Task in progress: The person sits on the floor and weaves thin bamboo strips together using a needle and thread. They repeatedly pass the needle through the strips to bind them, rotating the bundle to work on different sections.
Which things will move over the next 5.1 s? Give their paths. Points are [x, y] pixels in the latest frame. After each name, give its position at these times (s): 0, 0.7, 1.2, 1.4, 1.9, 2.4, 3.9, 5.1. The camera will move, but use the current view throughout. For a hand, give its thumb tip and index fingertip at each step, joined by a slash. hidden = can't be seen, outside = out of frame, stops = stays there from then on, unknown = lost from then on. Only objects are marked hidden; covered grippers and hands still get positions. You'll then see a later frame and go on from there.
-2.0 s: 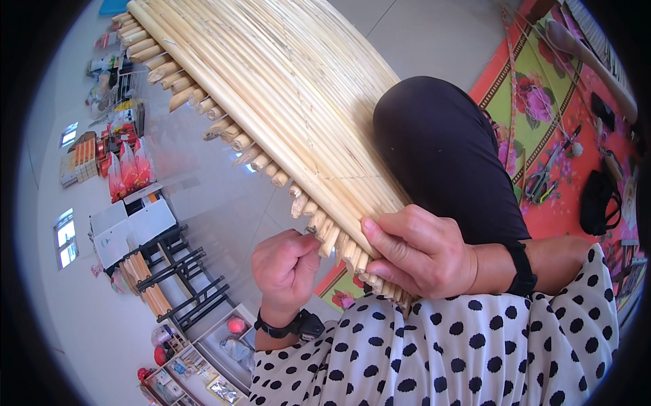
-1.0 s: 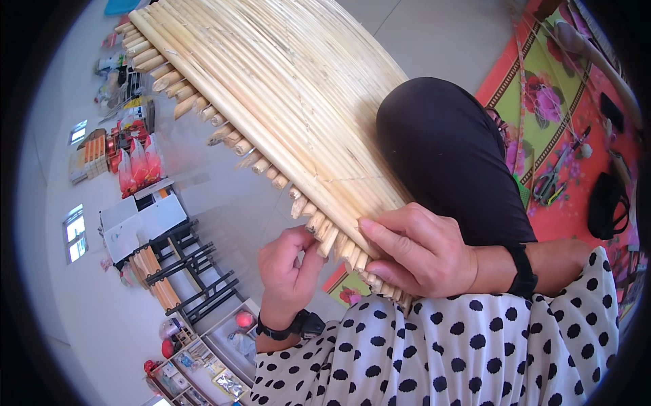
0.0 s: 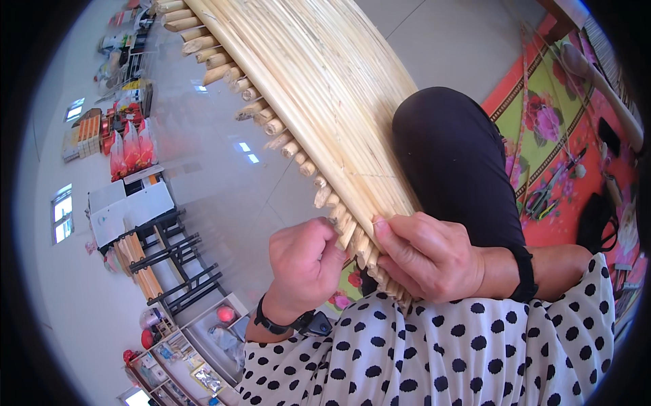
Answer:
woven bamboo strip panel: [317, 96] [324, 97] [324, 105] [335, 116] [335, 115] [331, 104] outside [409, 79]
needle with white thread: [327, 232] [331, 243] [391, 202] [391, 204] [395, 206] [409, 203] hidden hidden
left hand: [338, 236]/[332, 239] [349, 238]/[310, 199] [327, 241]/[304, 215] [346, 235]/[327, 217] [340, 227]/[330, 221] [345, 234]/[336, 219] [252, 76]/[237, 76] [483, 210]/[463, 147]
right hand: [386, 256]/[379, 217] [387, 252]/[376, 215] [391, 245]/[378, 210] [392, 245]/[378, 210] [391, 248]/[377, 214] [384, 279]/[384, 213] [395, 213]/[371, 187] [446, 125]/[474, 85]

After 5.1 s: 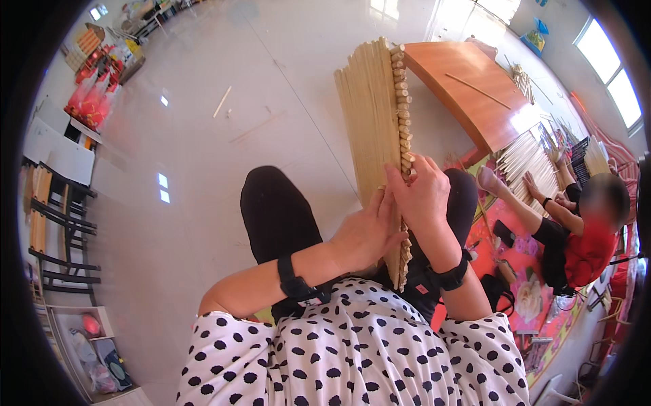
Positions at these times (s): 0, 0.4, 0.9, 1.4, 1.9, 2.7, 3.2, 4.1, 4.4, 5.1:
woven bamboo strip panel: [376, 142] [378, 134] [368, 162] [329, 138] [326, 147] [313, 143] [329, 143] [317, 144] [319, 142] [304, 140]
needle with white thread: hidden hidden [404, 196] [355, 210] [307, 224] [321, 200] [308, 213] [305, 205] stops
left hand: [398, 233]/[392, 189] [391, 235]/[397, 194] [355, 195]/[351, 192] [346, 206]/[335, 201] [266, 240]/[260, 234] [319, 208]/[315, 208] [205, 201]/[202, 210] [313, 209]/[308, 207] [297, 193]/[300, 213] [299, 188]/[294, 214]
right hand: [389, 167]/[407, 154] [399, 151]/[414, 144] [410, 189]/[419, 195] [366, 203]/[375, 184] [354, 206]/[364, 183] [344, 219]/[349, 181] [344, 219]/[351, 176] [337, 227]/[339, 175] [339, 226]/[341, 171] [344, 229]/[332, 161]

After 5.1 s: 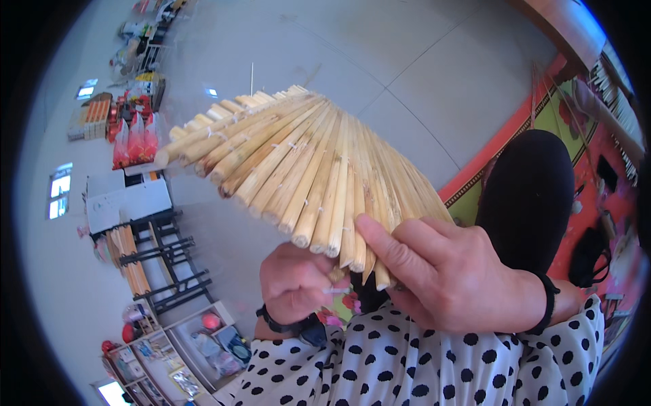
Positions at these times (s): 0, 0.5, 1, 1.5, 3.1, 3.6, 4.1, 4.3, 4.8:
woven bamboo strip panel: [315, 175] [348, 168] [377, 162] [388, 145] [365, 169] [366, 172] [374, 172] [396, 151] [396, 144]
needle with white thread: [336, 290] [339, 214] [374, 186] [371, 185] hidden hidden hidden [331, 274] [394, 243]
left hand: [315, 290]/[330, 291] [289, 201]/[303, 201] [282, 215]/[277, 214] [336, 196]/[333, 190] unknown
right hand: [404, 282]/[363, 212] [421, 240]/[397, 188] [442, 223]/[437, 174] [458, 216]/[454, 173] [418, 239]/[405, 186] [411, 242]/[401, 191] [425, 238]/[419, 189] [446, 239]/[453, 195] [450, 239]/[463, 205]

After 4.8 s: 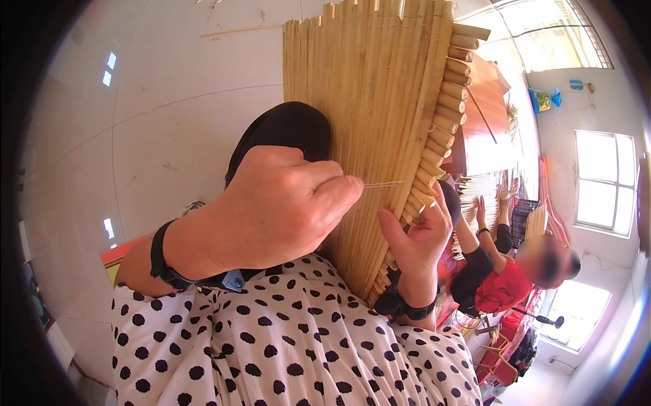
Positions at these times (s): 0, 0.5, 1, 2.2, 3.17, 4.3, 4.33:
woven bamboo strip panel: [376, 122] [377, 122] [377, 121] [318, 104] [330, 108] [345, 113] [345, 113]
needle with white thread: [381, 185] [383, 183] [385, 181] [290, 205] [262, 200] [269, 175] [270, 175]
left hand: [324, 195]/[348, 186] [331, 195]/[335, 193] [331, 189]/[349, 182] [257, 190]/[286, 180] [243, 194]/[253, 186] [240, 219]/[229, 172] [242, 220]/[230, 172]
right hand: [375, 212]/[400, 188] [377, 209]/[402, 199] [379, 208]/[402, 203] [327, 246]/[338, 170] [328, 244]/[336, 166] [326, 234]/[344, 158] [325, 234]/[344, 159]

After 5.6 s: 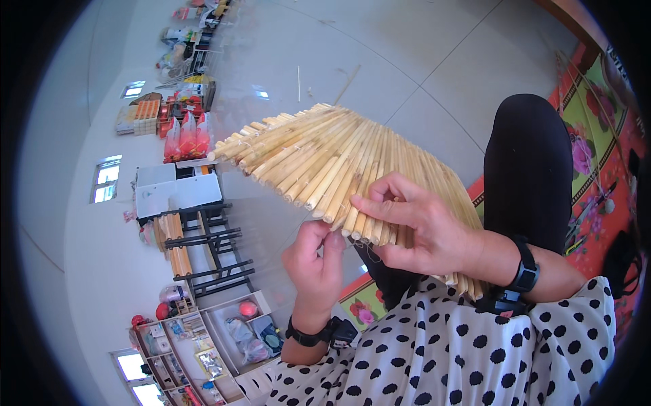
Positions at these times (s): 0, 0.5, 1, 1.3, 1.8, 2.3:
woven bamboo strip panel: [351, 167] [345, 164] [347, 162] [346, 160] [347, 180] [390, 60]
needle with white thread: [361, 247] [367, 243] [377, 248] [372, 238] [347, 233] [360, 98]
left hand: [333, 229]/[331, 230] [339, 214]/[332, 217] [344, 209]/[329, 207] [311, 219]/[286, 190] [289, 144]/[282, 138] [313, 128]/[290, 129]
right hand: [384, 248]/[352, 202] [386, 239]/[354, 190] [386, 240]/[357, 187] [393, 229]/[369, 178] [433, 252]/[410, 216] [402, 57]/[434, 52]

